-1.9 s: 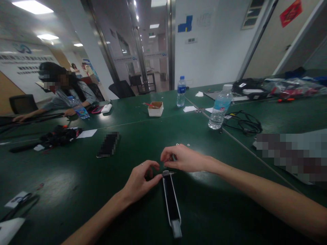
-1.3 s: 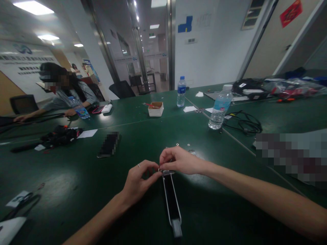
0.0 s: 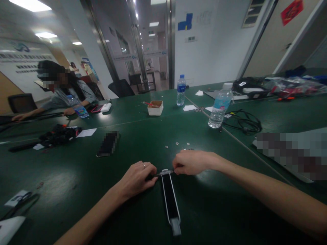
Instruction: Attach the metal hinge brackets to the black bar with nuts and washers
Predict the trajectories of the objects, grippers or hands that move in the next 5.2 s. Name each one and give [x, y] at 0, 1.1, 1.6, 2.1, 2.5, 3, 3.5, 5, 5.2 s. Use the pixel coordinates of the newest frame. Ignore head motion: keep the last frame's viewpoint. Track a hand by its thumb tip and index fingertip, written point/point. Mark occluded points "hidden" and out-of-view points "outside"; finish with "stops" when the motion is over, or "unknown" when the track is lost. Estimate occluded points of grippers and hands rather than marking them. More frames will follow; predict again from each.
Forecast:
right hand: [177, 172]/[179, 175] [177, 175]/[179, 176] [177, 174]/[179, 176] [177, 174]/[180, 177] [177, 174]/[179, 176] [176, 174]/[179, 176] [177, 175]/[179, 176] [191, 144]/[188, 143] [191, 145]/[189, 145]

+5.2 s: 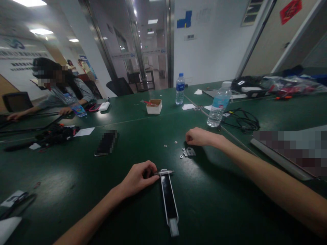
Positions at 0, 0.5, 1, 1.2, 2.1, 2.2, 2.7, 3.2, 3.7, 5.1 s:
small metal nut: [186, 142] [180, 145] [160, 168] [158, 170] [155, 173] [154, 174] [155, 174] [155, 174] [155, 174] hidden
right hand: [190, 144]/[188, 144] [181, 145]/[182, 146] [161, 167]/[161, 170] [159, 170]/[160, 172] [168, 165]/[168, 167] [172, 168]/[173, 170] [174, 172]/[176, 176] [174, 172]/[175, 176] [174, 173]/[176, 176] [171, 153]/[164, 151]

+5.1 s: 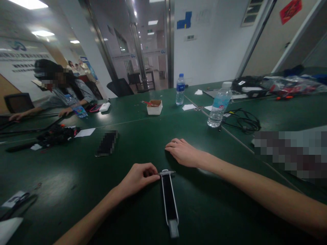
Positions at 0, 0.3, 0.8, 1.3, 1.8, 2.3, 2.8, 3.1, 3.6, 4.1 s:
metal hinge bracket: [191, 153] [191, 153] [191, 153] [191, 153] [191, 153] [191, 152] [160, 160] [154, 169] [148, 173] [150, 172]
metal hinge bracket: hidden hidden hidden hidden [186, 154] [186, 154] [186, 156] [186, 157] [186, 159] [179, 165]
thin metal washer: [166, 148] [168, 154] [159, 167] [158, 169] hidden hidden hidden hidden [153, 164] [153, 164]
left hand: [160, 177]/[159, 176] [159, 179]/[159, 176] [157, 171]/[157, 168] [154, 172]/[157, 171] [151, 169]/[154, 169] [150, 169]/[154, 168] [161, 170]/[160, 164] [157, 170]/[157, 171] [150, 173]/[150, 168] [151, 173]/[149, 172]
right hand: [171, 153]/[165, 151] [172, 156]/[171, 156] [161, 167]/[159, 165] [162, 166]/[160, 164] [181, 144]/[179, 142] [192, 150]/[188, 151] [166, 159]/[163, 158] [170, 155]/[167, 151] [193, 165]/[188, 164] [180, 172]/[179, 173]

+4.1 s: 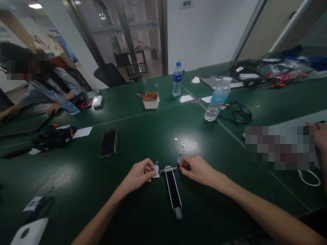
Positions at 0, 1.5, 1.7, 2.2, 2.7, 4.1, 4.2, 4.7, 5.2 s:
metal hinge bracket: [180, 162] [177, 167] [177, 168] stops
thin metal washer: [157, 162] hidden hidden [156, 162] [154, 163] [158, 169] [158, 171] hidden hidden
thin metal washer: [176, 139] [176, 139] [176, 139] [175, 140] [176, 160] [175, 166] [175, 167] hidden hidden
left hand: [157, 173]/[154, 171] [158, 171]/[158, 170] [158, 170]/[158, 171] [155, 161]/[158, 162] [151, 166]/[156, 166] [160, 171]/[158, 174] [160, 171]/[159, 174] [161, 172]/[160, 173] [161, 173]/[161, 171]
right hand: [181, 169]/[180, 169] [177, 170]/[176, 169] [177, 167]/[176, 166] [177, 140]/[175, 141] [178, 162]/[177, 164] [178, 170]/[175, 170] stops

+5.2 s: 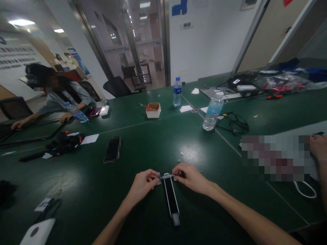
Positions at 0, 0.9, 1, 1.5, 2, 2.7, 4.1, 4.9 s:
small metal nut: [179, 160] [179, 160] [179, 160] [179, 160] [179, 160] [180, 165] [175, 174] [175, 174]
right hand: [176, 177]/[173, 176] [176, 177]/[172, 177] [176, 177]/[172, 176] [175, 178]/[173, 175] [183, 160]/[178, 154] [181, 167]/[180, 166] [177, 176]/[175, 175] [178, 174]/[175, 175]

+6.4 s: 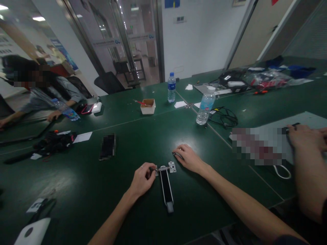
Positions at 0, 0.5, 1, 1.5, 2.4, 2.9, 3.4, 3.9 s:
small metal nut: [174, 153] [163, 170] [158, 172] hidden hidden hidden hidden hidden
left hand: [154, 172]/[157, 168] [161, 173]/[162, 171] [158, 173]/[158, 169] [154, 171]/[152, 170] stops
right hand: [176, 155]/[173, 153] [167, 171]/[166, 171] [166, 172]/[164, 171] [243, 149]/[255, 144] [257, 156]/[281, 153] [259, 157]/[280, 153] [241, 143]/[256, 133] [213, 148]/[213, 141]

